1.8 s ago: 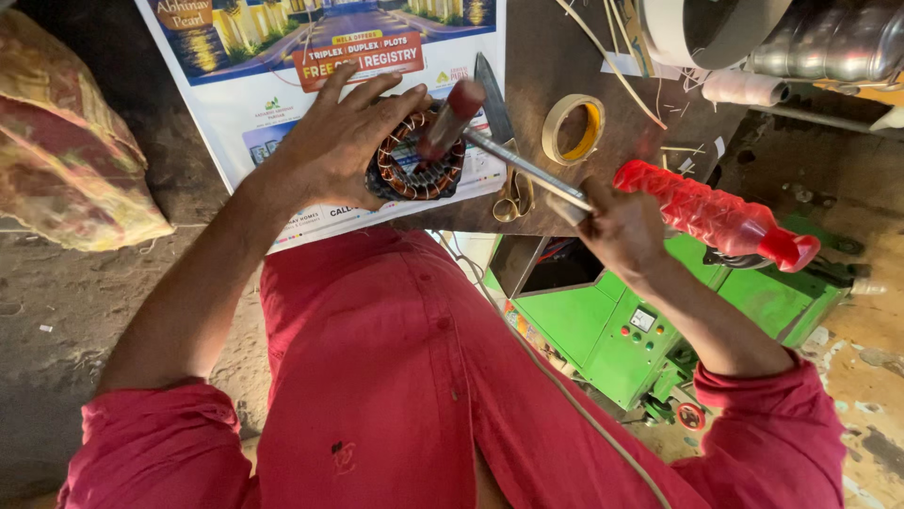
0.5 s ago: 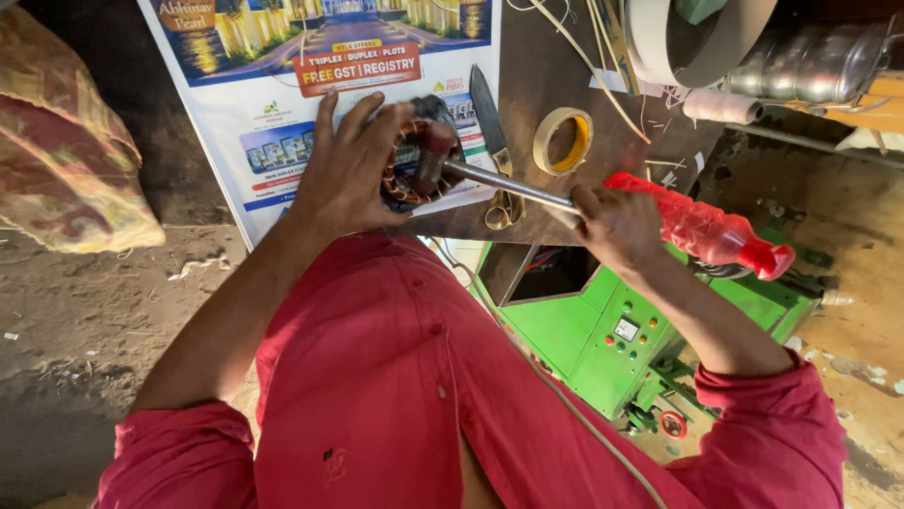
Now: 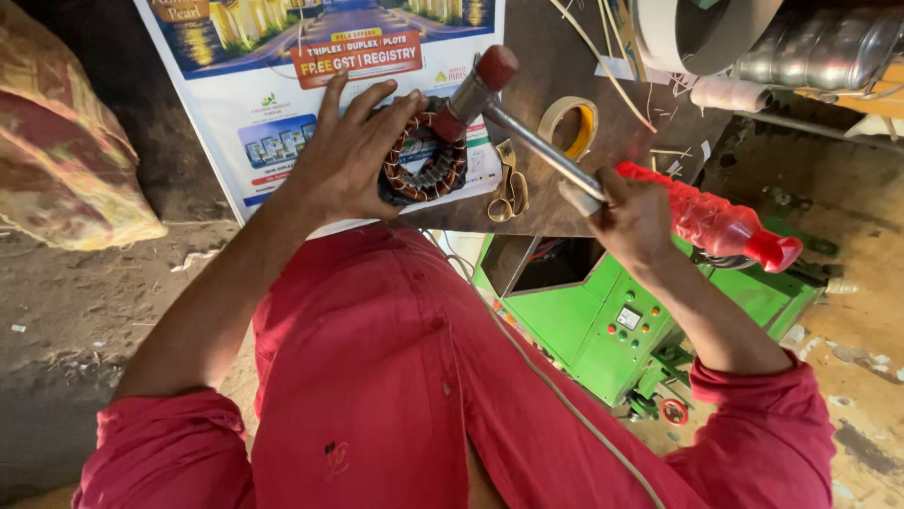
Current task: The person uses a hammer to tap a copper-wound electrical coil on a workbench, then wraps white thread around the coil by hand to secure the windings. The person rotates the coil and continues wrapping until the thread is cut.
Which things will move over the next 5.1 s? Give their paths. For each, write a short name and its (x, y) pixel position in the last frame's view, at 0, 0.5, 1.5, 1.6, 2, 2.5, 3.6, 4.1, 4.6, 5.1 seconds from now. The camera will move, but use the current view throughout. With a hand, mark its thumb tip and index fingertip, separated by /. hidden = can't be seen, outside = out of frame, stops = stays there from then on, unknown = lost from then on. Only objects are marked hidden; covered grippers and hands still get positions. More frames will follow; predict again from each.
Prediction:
red-faced hammer with metal handle: (530, 139) (502, 188) (529, 177) (507, 205) (533, 165) (503, 200) (526, 183) (524, 174) (536, 165) (551, 157)
copper-wound stator coil: (422, 157) (431, 164) (440, 163) (437, 165) (436, 163) (441, 173) (446, 173) (445, 168) (447, 172) (453, 167)
left hand: (405, 225)/(415, 96) (411, 212)/(413, 99) (411, 225)/(414, 115) (420, 224)/(417, 111) (400, 221)/(431, 107) (420, 227)/(436, 118) (427, 228)/(434, 120) (406, 222)/(467, 109) (408, 214)/(469, 128) (425, 220)/(465, 114)
right hand: (571, 198)/(596, 201) (573, 207)/(591, 206) (576, 210)/(603, 219) (571, 214)/(599, 223) (592, 198)/(620, 209) (573, 218)/(590, 221) (581, 224)/(600, 228) (580, 213)/(600, 220) (607, 197)/(636, 203) (608, 199)/(631, 205)

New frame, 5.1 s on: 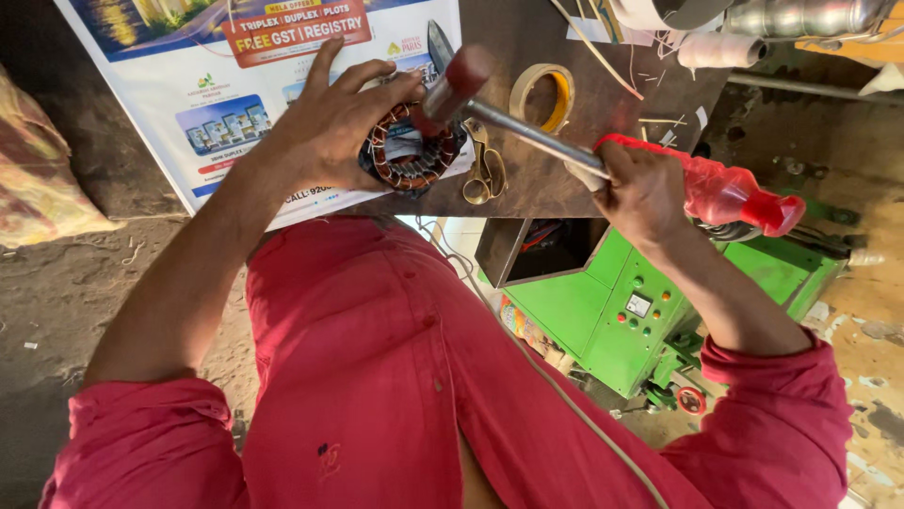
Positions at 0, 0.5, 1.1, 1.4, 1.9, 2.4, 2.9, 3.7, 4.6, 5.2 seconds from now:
red-faced hammer with metal handle: (520, 129) (527, 128) (521, 125) (511, 149) (534, 162) (535, 295) (561, 249) (549, 269) (549, 293) (549, 293)
copper-wound stator coil: (412, 144) (416, 151) (414, 144) (413, 144) (413, 146) (412, 138) (415, 139) (417, 139) (337, 116) (337, 116)
left hand: (389, 204)/(419, 86) (409, 148)/(410, 84) (415, 202)/(399, 84) (410, 194)/(411, 84) (388, 198)/(419, 99) (400, 199)/(413, 174) (401, 190)/(410, 180) (443, 183)/(434, 183) (275, 121)/(261, 71) (176, 62)/(206, 80)
right hand: (584, 168)/(609, 173) (588, 156)/(622, 159) (582, 184)/(604, 182) (585, 182)/(606, 179) (585, 223)/(590, 220) (507, 324)/(496, 334) (536, 248)/(519, 255) (541, 246)/(545, 237) (482, 217)/(489, 203) (425, 178)/(424, 156)

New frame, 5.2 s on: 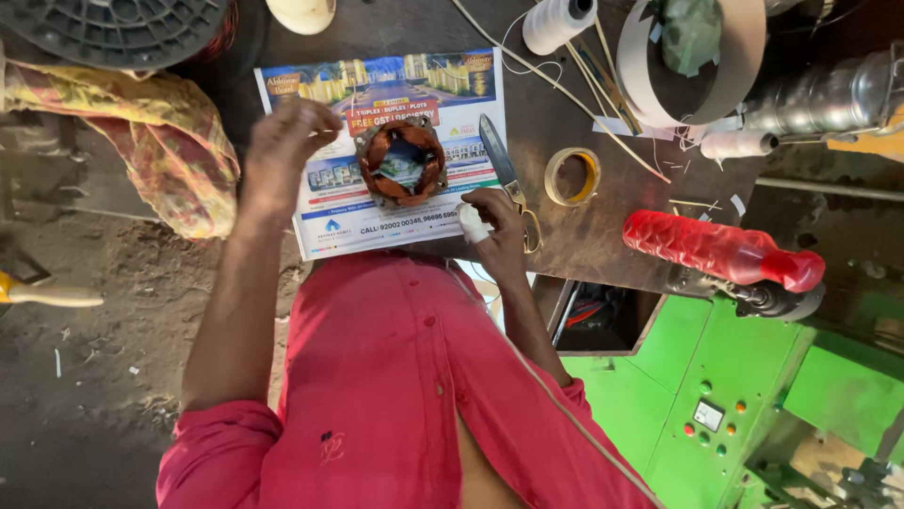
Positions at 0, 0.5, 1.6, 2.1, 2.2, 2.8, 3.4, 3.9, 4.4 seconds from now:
copper-wound stator coil: (401, 163) (401, 163) (401, 163) (401, 163) (401, 163) (403, 162) (405, 143) (404, 142) (400, 149)
left hand: (312, 116)/(326, 129) (200, 182)/(238, 196) (461, 261)/(468, 238) (699, 309)/(707, 310) (665, 344)/(674, 342) (419, 207)/(415, 188) (393, 125)/(397, 103) (397, 117)/(397, 108) (393, 136)/(381, 96)
right hand: (462, 212)/(464, 199) (356, 238)/(341, 153) unknown

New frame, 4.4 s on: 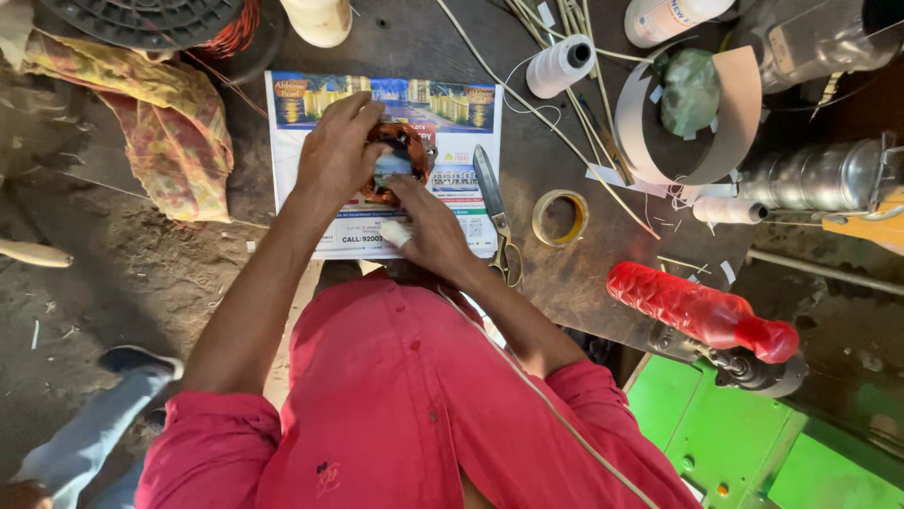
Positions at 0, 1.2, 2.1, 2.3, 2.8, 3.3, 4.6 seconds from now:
copper-wound stator coil: (394, 163) (391, 165) (398, 186) (396, 181) (420, 179) (412, 171) (424, 166)
left hand: (385, 147)/(378, 107) (392, 142)/(391, 129) (414, 181)/(407, 137) (413, 170)/(406, 138) (404, 160)/(405, 139) (405, 158)/(409, 134) (420, 158)/(435, 147)
right hand: (392, 226)/(392, 179) (389, 229)/(391, 189) (394, 255)/(385, 193) (392, 252)/(383, 192) (432, 197)/(450, 144) (419, 172)/(439, 119) (421, 169)/(459, 122)

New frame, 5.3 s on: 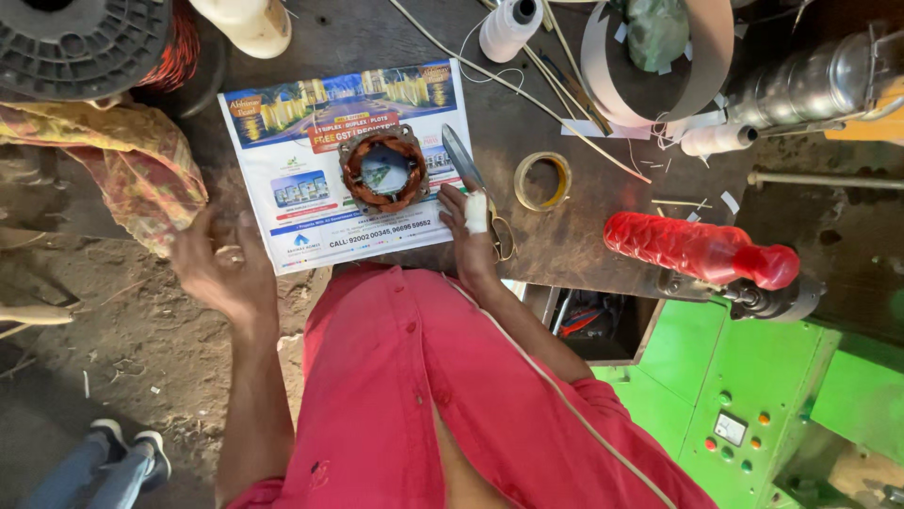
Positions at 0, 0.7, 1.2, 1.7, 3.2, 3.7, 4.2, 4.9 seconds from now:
copper-wound stator coil: (384, 171) (379, 189) (379, 188) (382, 189) (376, 182) (371, 168) stops
left hand: (254, 208)/(228, 196) (356, 176)/(354, 143) (375, 167)/(382, 151) (380, 181)/(393, 153) (368, 161)/(388, 147) (355, 152)/(365, 121) (359, 146)/(371, 126) (364, 144)/(368, 130)
right hand: (479, 195)/(464, 175) (449, 148)/(437, 128) (447, 155)/(436, 135) (446, 155)/(435, 135) (459, 192)/(464, 168) (454, 190)/(473, 156) (434, 199)/(461, 156) (449, 202)/(477, 161)

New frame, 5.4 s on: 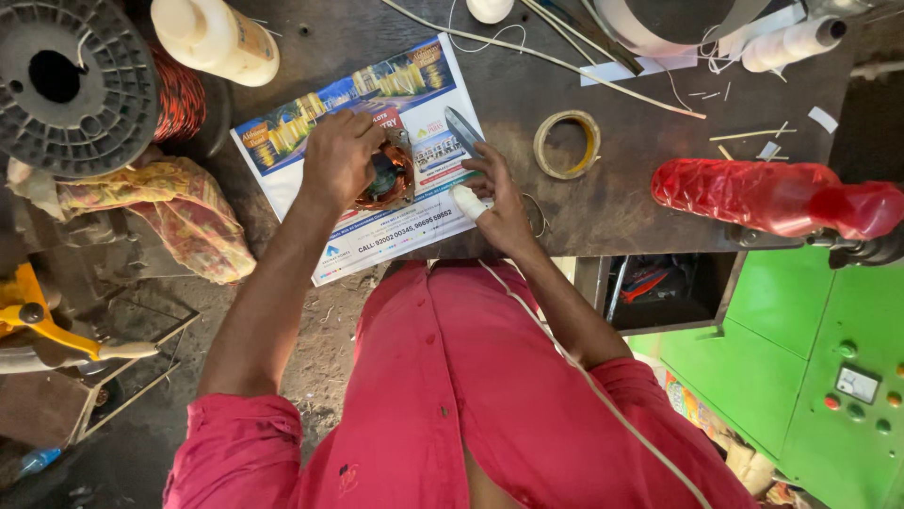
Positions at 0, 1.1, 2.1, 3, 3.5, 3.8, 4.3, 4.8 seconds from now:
left hand: (363, 153)/(377, 137) (370, 147)/(365, 125) (365, 144)/(371, 129) (371, 146)/(370, 130) (374, 149)/(366, 129) (376, 147)/(365, 129) (224, 100)/(242, 121) (338, 162)/(303, 100)
right hand: (457, 193)/(479, 141) (431, 444)/(391, 429) (364, 198)/(407, 123) (385, 190)/(417, 116) (389, 188)/(417, 114) (399, 189)/(421, 121) (367, 177)/(355, 106) outside

